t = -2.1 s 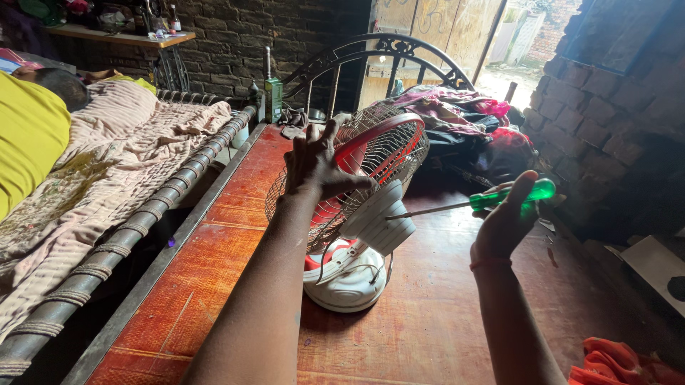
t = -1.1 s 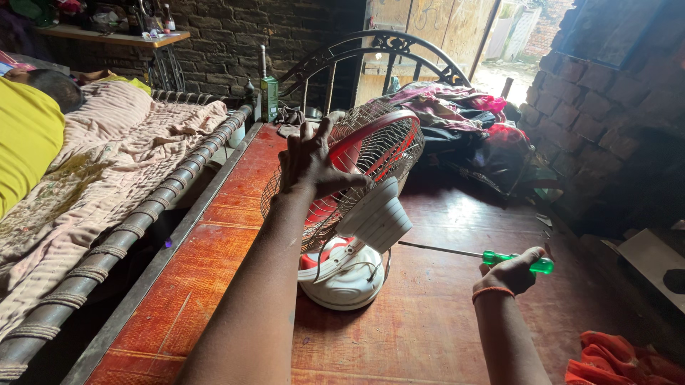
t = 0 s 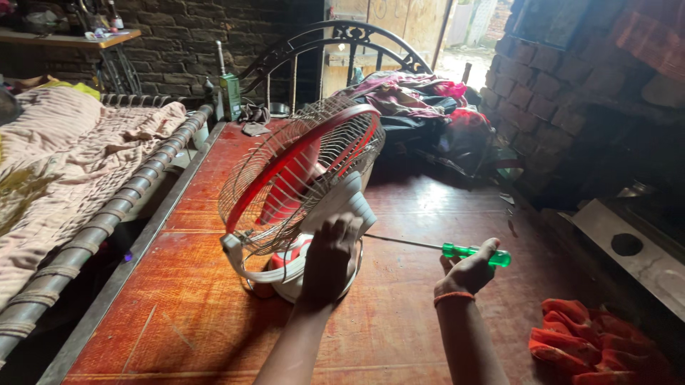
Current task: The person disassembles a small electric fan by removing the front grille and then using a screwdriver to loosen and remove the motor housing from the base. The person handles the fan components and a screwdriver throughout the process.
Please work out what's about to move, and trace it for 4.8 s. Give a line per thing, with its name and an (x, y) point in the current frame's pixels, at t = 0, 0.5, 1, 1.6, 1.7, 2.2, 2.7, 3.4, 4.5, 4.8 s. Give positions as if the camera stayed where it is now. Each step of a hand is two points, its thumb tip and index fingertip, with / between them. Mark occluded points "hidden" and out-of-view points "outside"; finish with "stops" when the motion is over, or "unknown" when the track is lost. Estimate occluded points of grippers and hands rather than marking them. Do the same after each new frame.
green-handled screwdriver: (441, 248) (439, 251) (439, 253) (439, 257) (438, 256) (435, 261) (434, 263) (433, 262) (427, 271) (424, 274)
left hand: (356, 239)/(357, 218) (358, 247)/(358, 219) (360, 246)/(357, 221) (360, 245)/(357, 221) (360, 245)/(357, 221) (359, 247)/(357, 223) (358, 249)/(359, 223) (358, 248)/(359, 224) (357, 234)/(365, 218) (366, 226)/(367, 214)
right hand: (617, 270)/(602, 297) (616, 275)/(607, 303) (612, 274)/(608, 303) (605, 277)/(607, 305) (601, 276)/(604, 304) (588, 282)/(594, 307) (468, 257)/(468, 269) (463, 261)/(461, 266) (457, 276)/(456, 278) (454, 281)/(453, 284)

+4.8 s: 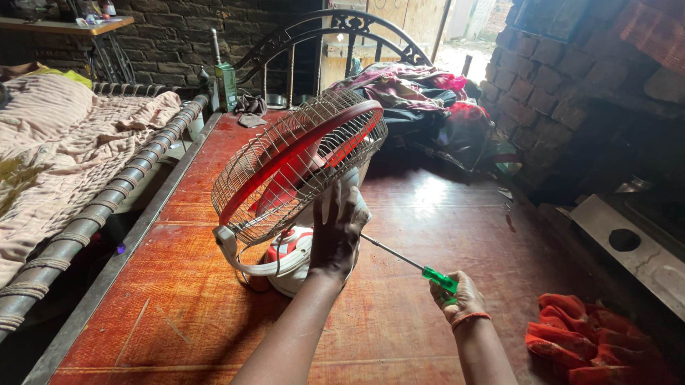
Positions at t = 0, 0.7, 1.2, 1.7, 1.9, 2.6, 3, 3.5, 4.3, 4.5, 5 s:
left hand: (362, 220)/(364, 208) (360, 226)/(364, 209) (358, 228)/(363, 206) (357, 231)/(361, 207) (358, 229)/(361, 207) (361, 221)/(359, 208) (359, 222)/(360, 208) (355, 225)/(359, 207) (352, 223)/(359, 204) stops
right hand: (450, 275)/(449, 278) (446, 280)/(441, 283) (447, 285)/(441, 288) (444, 283)/(438, 286) (444, 282)/(438, 285) (443, 281)/(440, 291) (439, 280)/(435, 290) (430, 278)/(423, 296) (409, 280)/(431, 301) (406, 285)/(427, 305) (403, 281)/(424, 290)

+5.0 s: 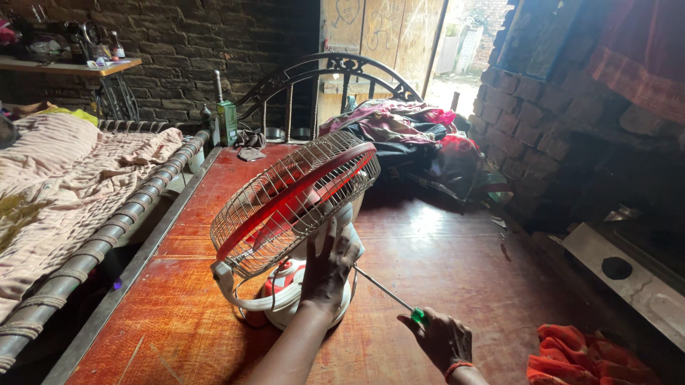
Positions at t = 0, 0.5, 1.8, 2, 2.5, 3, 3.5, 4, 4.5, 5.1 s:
right hand: (402, 317)/(423, 325) (413, 321)/(425, 323) (412, 314)/(417, 320) (411, 315)/(409, 330) (412, 312)/(410, 332) (407, 324)/(412, 323) (409, 318)/(407, 331) (400, 329)/(408, 330) (405, 326)/(408, 322) (407, 319)/(410, 317)

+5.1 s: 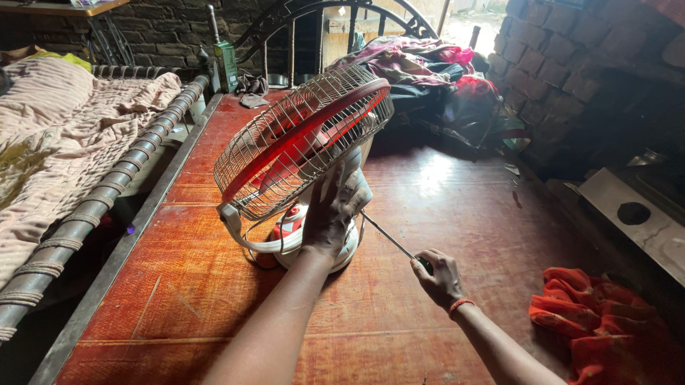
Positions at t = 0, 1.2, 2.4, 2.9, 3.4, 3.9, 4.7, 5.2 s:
green-handled screwdriver: (413, 258) (416, 260) (372, 272) (372, 283) (372, 295) (368, 301) stops
left hand: (356, 200)/(366, 182) (350, 202)/(366, 188) (346, 227)/(360, 199) (343, 253)/(359, 223) (325, 284)/(339, 250) (344, 252)/(320, 226) (323, 205)/(314, 209) (325, 198)/(315, 205)
right hand: (412, 261)/(415, 260) (410, 269)/(427, 255) (374, 281)/(381, 271) (374, 292)/(378, 282) (379, 305)/(379, 295) (373, 237)/(373, 236) (361, 191)/(348, 200) (370, 185)/(360, 194)

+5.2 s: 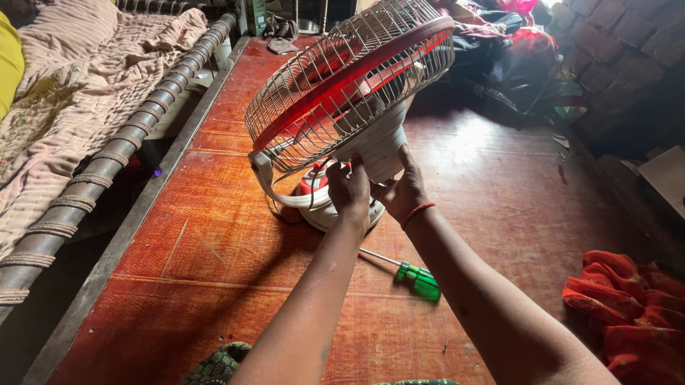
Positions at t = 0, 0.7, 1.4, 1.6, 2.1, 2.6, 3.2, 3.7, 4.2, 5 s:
left hand: (357, 155)/(345, 163) (365, 160)/(340, 163) (360, 161)/(337, 150) (362, 163)/(338, 151) (360, 167)/(337, 151) (360, 169)/(337, 153) (360, 170)/(339, 153) (360, 171)/(338, 153) (353, 171)/(334, 155) (362, 177)/(341, 147)

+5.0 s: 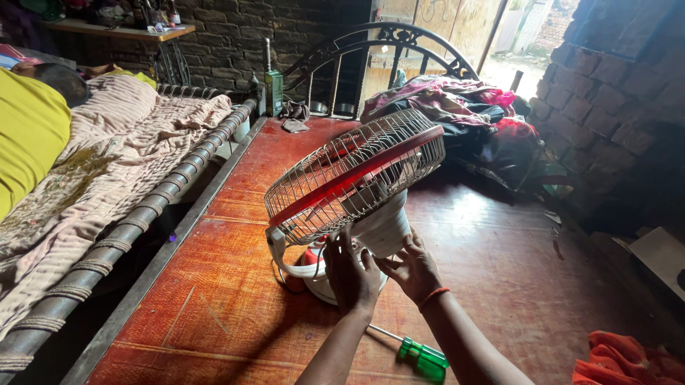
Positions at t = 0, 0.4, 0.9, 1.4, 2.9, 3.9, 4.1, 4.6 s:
green-handled screwdriver: (400, 339) (400, 339) (400, 339) (400, 339) (407, 345) (435, 310) (434, 304) (431, 295)
left hand: (366, 250)/(347, 223) (367, 251)/(346, 223) (391, 244)/(400, 214) (400, 219)/(423, 180) (363, 185)/(398, 171) (360, 189)/(390, 178) (355, 196)/(392, 177) (346, 194)/(395, 169)
right hand: (407, 233)/(403, 223) (406, 230)/(402, 222) (390, 229)/(401, 206) (396, 236)/(405, 207) (420, 358)/(413, 345) (434, 320)/(440, 321) (431, 309)/(440, 319) (430, 298)/(439, 309)

